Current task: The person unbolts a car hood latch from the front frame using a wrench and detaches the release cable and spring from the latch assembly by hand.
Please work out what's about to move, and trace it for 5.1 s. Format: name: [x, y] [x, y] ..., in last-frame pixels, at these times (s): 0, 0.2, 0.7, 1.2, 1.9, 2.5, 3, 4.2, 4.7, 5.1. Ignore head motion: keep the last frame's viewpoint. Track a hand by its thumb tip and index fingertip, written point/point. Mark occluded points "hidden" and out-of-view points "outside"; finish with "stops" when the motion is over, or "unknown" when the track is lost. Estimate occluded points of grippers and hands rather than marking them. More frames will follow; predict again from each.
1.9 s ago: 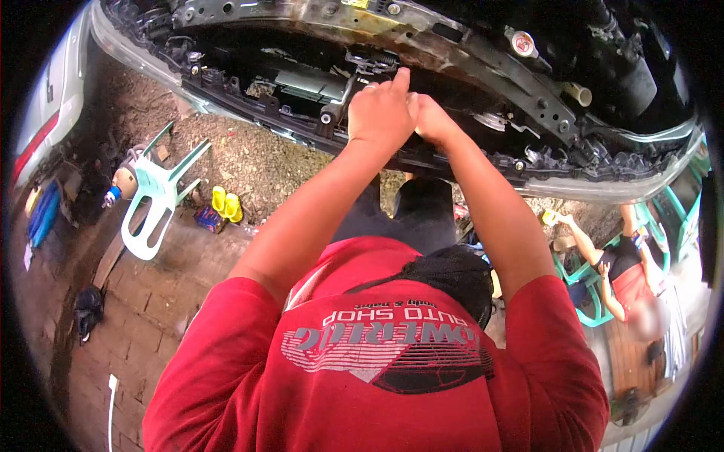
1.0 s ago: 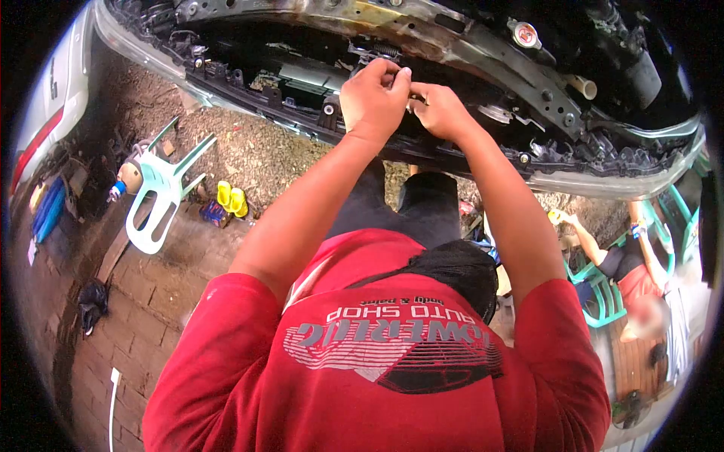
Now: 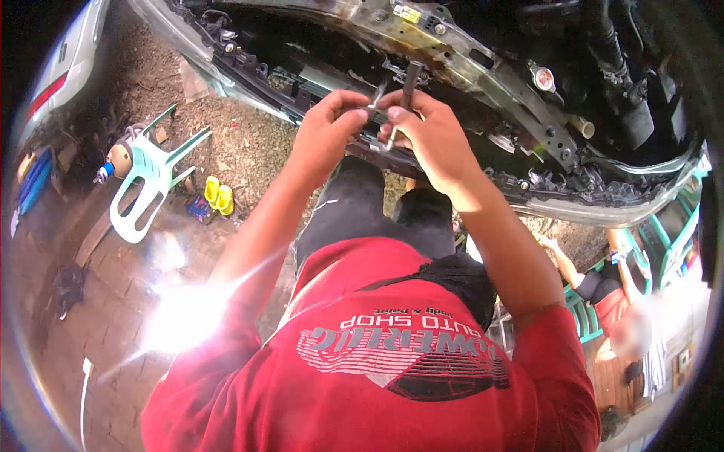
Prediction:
metal offset wrench: [404, 104] [377, 81] [374, 82] [367, 75] [341, 81] hidden hidden [355, 74] [361, 73] [378, 88]
left hand: [361, 115]/[366, 105] [323, 98]/[340, 106] [374, 62]/[374, 70] [376, 57]/[377, 60] [362, 62]/[376, 65] [362, 64]/[370, 69] [353, 62]/[369, 63] [340, 98]/[335, 96] [360, 66]/[358, 60] [373, 64]/[373, 68]
right hand: [392, 113]/[380, 108] [364, 87]/[357, 80] [370, 102]/[369, 85] [358, 92]/[356, 79] [341, 86]/[335, 73] [314, 71]/[325, 73] [312, 54]/[315, 55] [378, 101]/[377, 87] [378, 100]/[365, 84] [385, 120]/[373, 104]

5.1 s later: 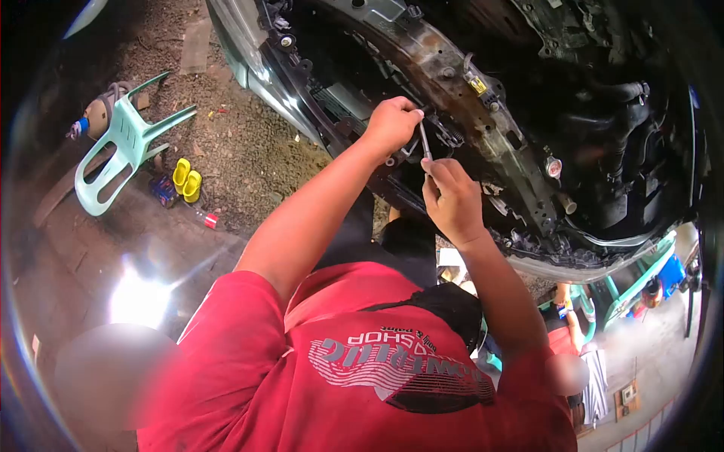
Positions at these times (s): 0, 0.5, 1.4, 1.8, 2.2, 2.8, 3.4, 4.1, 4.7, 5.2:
metal offset wrench: [425, 142] [382, 94] [408, 126] [419, 140] [428, 143] [387, 97] [441, 142] [468, 148] [436, 130] [438, 131]
left hand: [422, 114]/[416, 115] [412, 92]/[422, 99] [410, 102]/[411, 106] [417, 111]/[416, 115] [425, 108]/[421, 113] [414, 97]/[421, 99] [422, 105]/[412, 107] [429, 110]/[421, 111] [430, 108]/[419, 108] [430, 107]/[418, 106]
right hand: [430, 178]/[426, 163] [384, 91]/[382, 80] [394, 120]/[398, 108] [428, 173]/[429, 162] [432, 169]/[432, 157] [387, 98]/[401, 99] [471, 134]/[453, 132] [460, 152]/[467, 137] [440, 139]/[444, 123] [439, 139]/[443, 124]

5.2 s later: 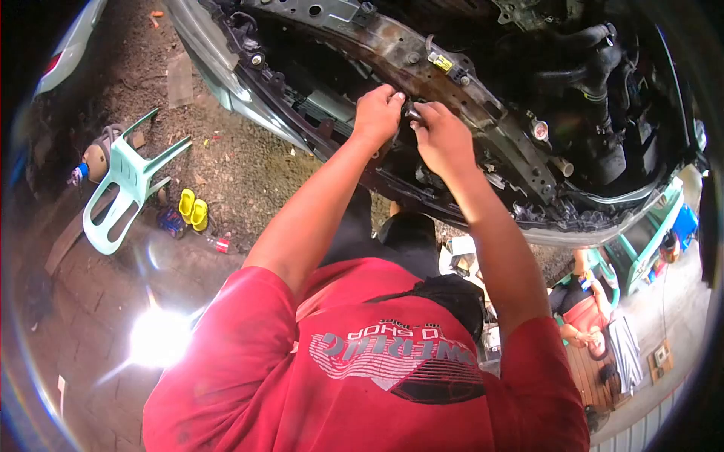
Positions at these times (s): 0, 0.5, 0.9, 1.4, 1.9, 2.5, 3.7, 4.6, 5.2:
metal offset wrench: [414, 115] [416, 118] [464, 142] [461, 154] [460, 154] [463, 153] [443, 157] hidden hidden
right hand: [416, 123]/[418, 108] [416, 124]/[419, 105] [455, 150]/[461, 134] [450, 158]/[453, 144] [448, 160]/[451, 148] [455, 158]/[452, 153] [440, 161]/[434, 152] [419, 138]/[422, 121] [413, 135]/[417, 122]

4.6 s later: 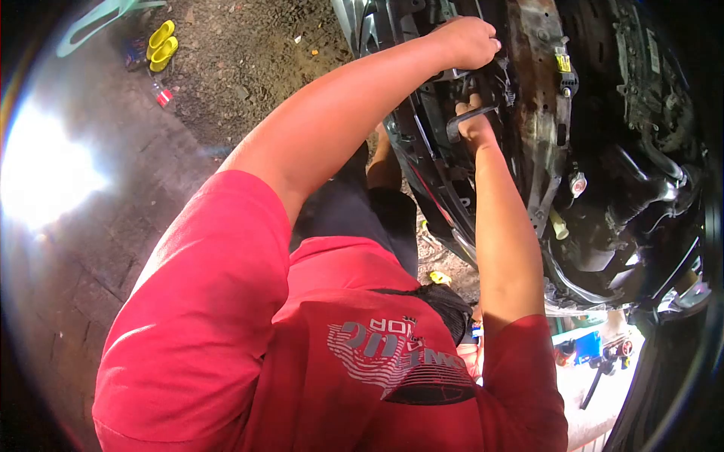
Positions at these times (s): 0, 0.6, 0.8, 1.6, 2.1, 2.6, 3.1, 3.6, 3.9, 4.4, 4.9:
right hand: [455, 103]/[465, 92] [451, 96]/[461, 89] [460, 90]/[462, 84] [450, 93]/[463, 87] [457, 96]/[463, 93] [460, 95]/[472, 93] [459, 96]/[473, 93] [459, 94]/[475, 93] [459, 94]/[473, 90] [484, 159]/[483, 155] [492, 156]/[488, 153]

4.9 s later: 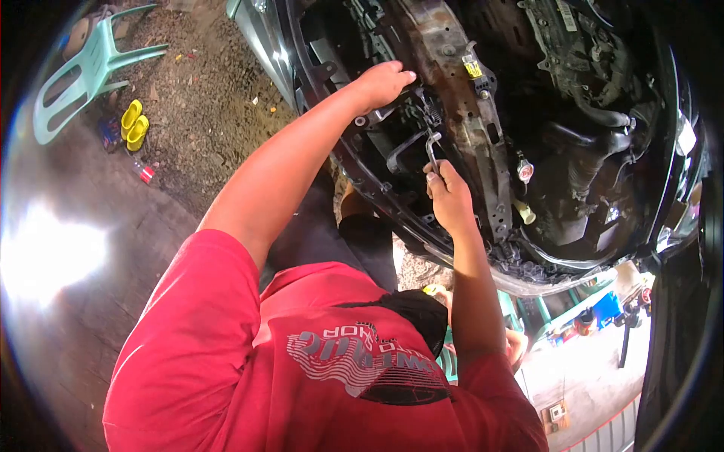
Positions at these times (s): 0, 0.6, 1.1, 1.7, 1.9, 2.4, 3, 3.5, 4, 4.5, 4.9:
metal offset wrench: [432, 155] [433, 158] [440, 117] [413, 95] [402, 102] [423, 105] [428, 161] [431, 160] [450, 188] [441, 148] [435, 151]
hood latch with spring: [425, 108] [425, 108] [425, 108] [425, 108] [425, 108] [425, 108] [425, 108] [425, 108] [425, 108] [433, 123] [422, 117]
left hand: [416, 82]/[400, 73] [410, 77]/[405, 76] [403, 49]/[417, 52] [415, 50]/[435, 60] [418, 55]/[435, 66] [400, 63]/[396, 76] [420, 93]/[406, 94] [422, 93]/[405, 92] [406, 122]/[410, 113] [424, 135]/[431, 123] [402, 135]/[415, 126]
right hand: [432, 175]/[429, 173] [430, 180]/[428, 177] [428, 142]/[442, 127] [419, 113]/[424, 95] [413, 117]/[418, 99] [419, 123]/[433, 105] [424, 174]/[428, 167] [426, 173]/[428, 167] [443, 205]/[443, 201] [443, 163]/[455, 148] [441, 158]/[448, 156]

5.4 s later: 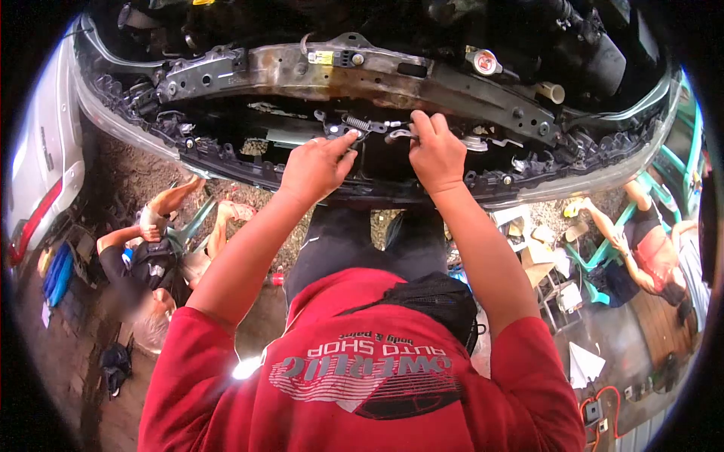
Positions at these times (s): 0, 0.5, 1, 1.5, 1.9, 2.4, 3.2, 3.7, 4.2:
metal offset wrench: [402, 134] [415, 132] [399, 146] [365, 166] [375, 152] [576, 119] [580, 107] hidden hidden
hood release cable: [394, 124] [389, 137] [386, 152] [350, 173] [360, 161] [372, 154] [371, 144] [378, 154] [373, 156]
left hand: [353, 155]/[355, 131] [377, 145]/[371, 138] [382, 157]/[378, 160] [347, 182]/[343, 188] [359, 171]/[347, 184] [358, 168]/[345, 180] [360, 158]/[347, 170] [364, 170]/[352, 178] [364, 169]/[352, 173]
right hand: [417, 132]/[416, 121] [413, 136]/[411, 122] [400, 152]/[396, 145] [369, 176]/[366, 166] [379, 164]/[374, 157] [589, 129]/[585, 108] [585, 116]/[590, 113] [585, 114]/[583, 115] [568, 114]/[568, 114]

